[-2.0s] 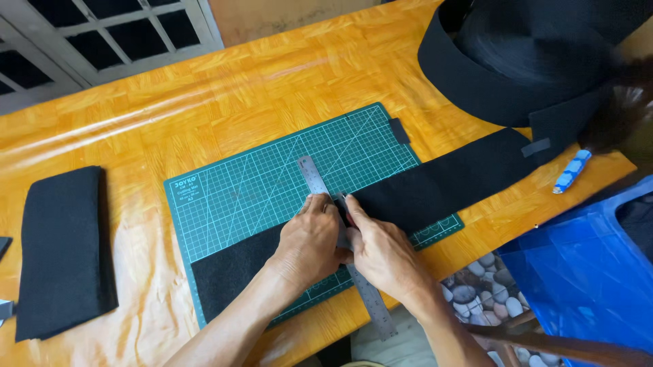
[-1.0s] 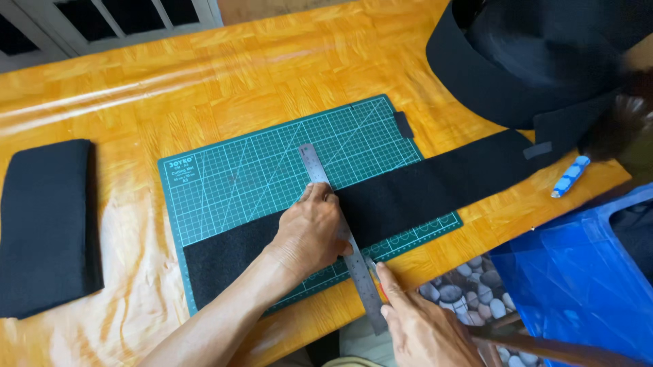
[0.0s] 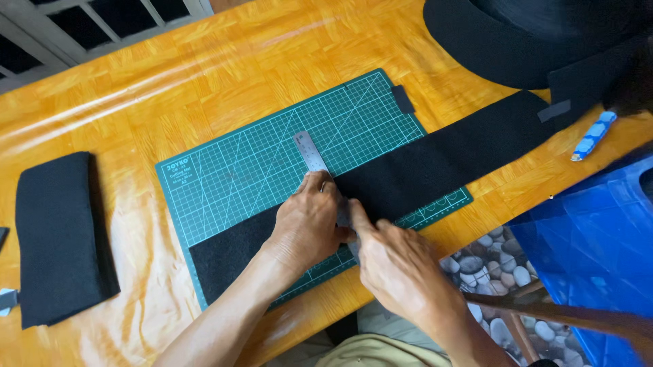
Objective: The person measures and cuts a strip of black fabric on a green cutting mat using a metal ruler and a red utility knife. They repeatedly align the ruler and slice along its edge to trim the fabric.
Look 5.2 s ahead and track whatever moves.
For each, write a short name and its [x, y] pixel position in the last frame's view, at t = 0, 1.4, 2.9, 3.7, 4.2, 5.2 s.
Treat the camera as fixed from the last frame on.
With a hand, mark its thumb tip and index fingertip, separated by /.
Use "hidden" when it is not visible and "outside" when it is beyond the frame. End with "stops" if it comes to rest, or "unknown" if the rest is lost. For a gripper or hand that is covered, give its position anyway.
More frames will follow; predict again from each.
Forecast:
red utility knife: hidden hidden [395, 186] [346, 194] hidden hidden
long black fabric strip: [408, 175] [408, 175] [419, 165] [411, 173] stops
right hand: [367, 246]/[353, 200] [366, 251]/[355, 206] [396, 211]/[399, 194] [355, 220]/[343, 181] [391, 265]/[367, 217] [355, 229]/[341, 180]

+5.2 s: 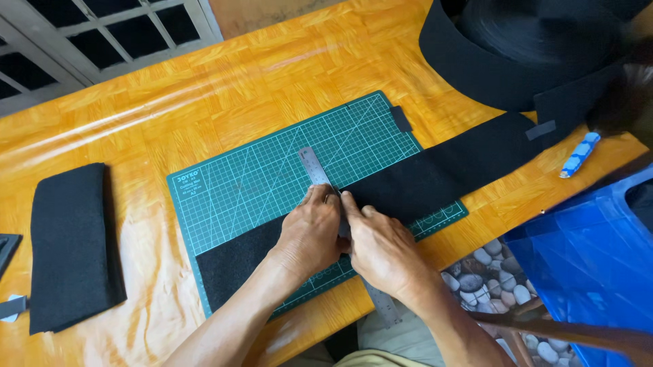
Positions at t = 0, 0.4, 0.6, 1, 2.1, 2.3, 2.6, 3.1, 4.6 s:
red utility knife: hidden [371, 256] [410, 258] [377, 220] hidden hidden [378, 263] [357, 198] hidden
right hand: [356, 238]/[342, 192] [397, 307]/[377, 252] [396, 289]/[408, 238] [381, 241]/[381, 219] [349, 239]/[348, 193] [372, 251]/[353, 210] [400, 312]/[385, 260] [361, 220]/[357, 185] [355, 237]/[348, 194]

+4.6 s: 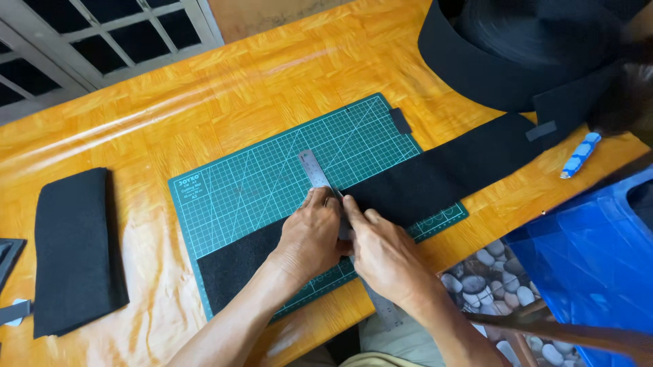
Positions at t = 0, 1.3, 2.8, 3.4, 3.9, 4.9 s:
red utility knife: hidden [374, 203] [372, 217] [389, 200] [342, 205] [347, 197]
right hand: [354, 239]/[347, 196] [385, 224]/[385, 207] [369, 235]/[380, 229] [386, 223]/[389, 191] [357, 238]/[347, 198] [359, 238]/[353, 191]

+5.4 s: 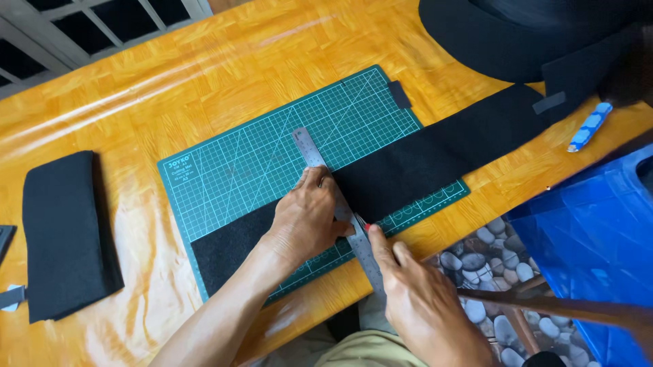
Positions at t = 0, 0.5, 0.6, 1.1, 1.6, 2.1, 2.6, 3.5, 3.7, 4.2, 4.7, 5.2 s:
red utility knife: [366, 228] [347, 178] [341, 181] [361, 217] [338, 183] [365, 223] [343, 184] [399, 190] [382, 186] [390, 170] [355, 180] [340, 182]
long black fabric strip: [408, 169] [408, 169] [408, 169] [408, 169] [408, 169] [408, 169] [408, 169] [408, 169] [408, 169] [419, 152] [411, 166] [411, 166]
right hand: [402, 284]/[372, 224] [364, 217]/[353, 171] [357, 228]/[348, 174] [388, 263]/[365, 209] [357, 226]/[344, 178] [396, 275]/[369, 217] [364, 229]/[348, 177] [388, 227]/[408, 209] [378, 214]/[384, 184] [385, 188]/[388, 175] [367, 216]/[360, 167] [361, 223]/[346, 180]

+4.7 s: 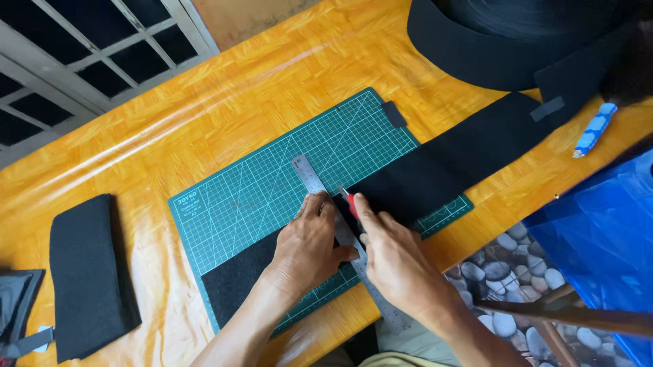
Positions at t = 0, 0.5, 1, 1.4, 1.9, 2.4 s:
red utility knife: [352, 205] [337, 208] [364, 247] [346, 204] [338, 208] [362, 247]
right hand: [367, 240]/[356, 192] [361, 247]/[344, 205] [396, 302]/[368, 242] [366, 251]/[352, 198] [355, 254]/[343, 204] [402, 302]/[367, 244]

